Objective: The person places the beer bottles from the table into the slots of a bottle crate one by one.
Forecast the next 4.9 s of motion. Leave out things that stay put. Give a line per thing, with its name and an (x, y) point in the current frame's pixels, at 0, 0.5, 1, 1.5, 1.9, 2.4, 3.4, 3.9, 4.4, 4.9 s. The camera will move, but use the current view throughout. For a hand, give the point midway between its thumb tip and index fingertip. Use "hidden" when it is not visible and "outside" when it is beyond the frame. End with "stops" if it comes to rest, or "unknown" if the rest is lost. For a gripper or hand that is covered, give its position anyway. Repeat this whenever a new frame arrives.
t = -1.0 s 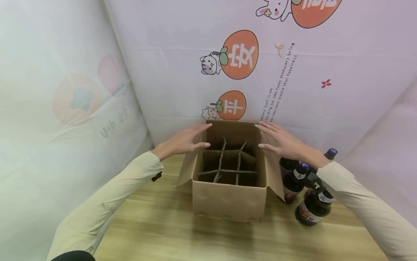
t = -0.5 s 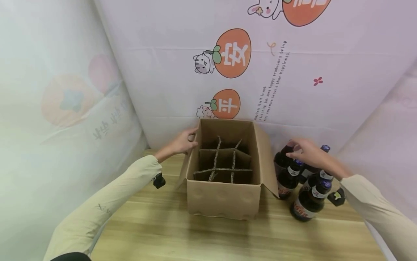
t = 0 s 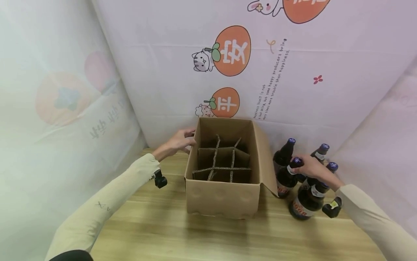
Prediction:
dark beer bottle with blue cap: (287, 179) (284, 174) (283, 161) (288, 145) (287, 130) (269, 111) (212, 123) (207, 137) (206, 141) (207, 141)
right hand: (296, 166) (296, 156) (298, 140) (308, 118) (308, 102) (290, 81) (219, 97) (211, 127) (209, 138) (210, 129)

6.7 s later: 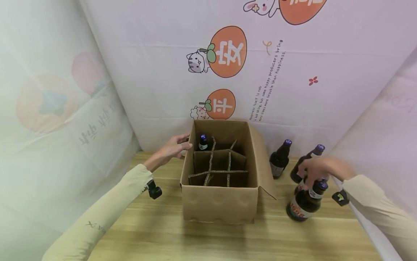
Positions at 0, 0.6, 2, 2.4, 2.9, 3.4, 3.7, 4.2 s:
dark beer bottle with blue cap: hidden (294, 194) (282, 173) (285, 161) (286, 138) (269, 116) (253, 114) (232, 120)

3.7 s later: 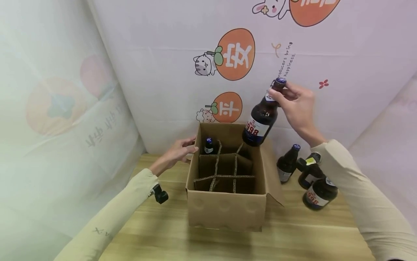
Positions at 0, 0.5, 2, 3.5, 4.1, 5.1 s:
dark beer bottle with blue cap: (262, 118) (240, 124) (227, 139) (228, 145) stops
right hand: (276, 88) (251, 95) (229, 125) (234, 133) (251, 127) (287, 137)

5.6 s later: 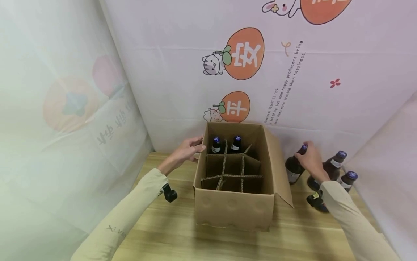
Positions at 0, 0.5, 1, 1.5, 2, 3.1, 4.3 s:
dark beer bottle with blue cap: (295, 166) (294, 165) (291, 163) (290, 159) (293, 158) (300, 142) (271, 121)
right hand: (305, 148) (305, 146) (299, 148) (299, 146) (306, 138) (320, 114) (287, 85)

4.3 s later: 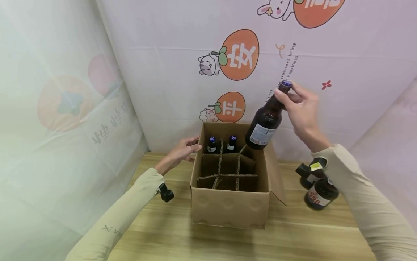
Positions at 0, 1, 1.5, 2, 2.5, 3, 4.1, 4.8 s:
dark beer bottle with blue cap: (266, 121) (231, 146) (229, 153) (228, 161) (229, 165) stops
right hand: (282, 86) (234, 119) (232, 135) (233, 154) (228, 154) (233, 146) (268, 137) (300, 137)

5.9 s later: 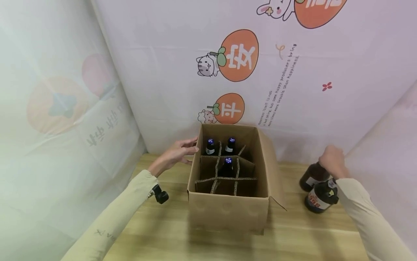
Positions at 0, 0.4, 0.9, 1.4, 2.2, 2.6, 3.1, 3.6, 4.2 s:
dark beer bottle with blue cap: (313, 175) (299, 172) (292, 166) (293, 168) (290, 162) (293, 155) (295, 145) (289, 128) (257, 130)
right hand: (330, 159) (314, 155) (305, 147) (305, 147) (306, 140) (308, 127) (313, 113) (316, 94) (277, 92)

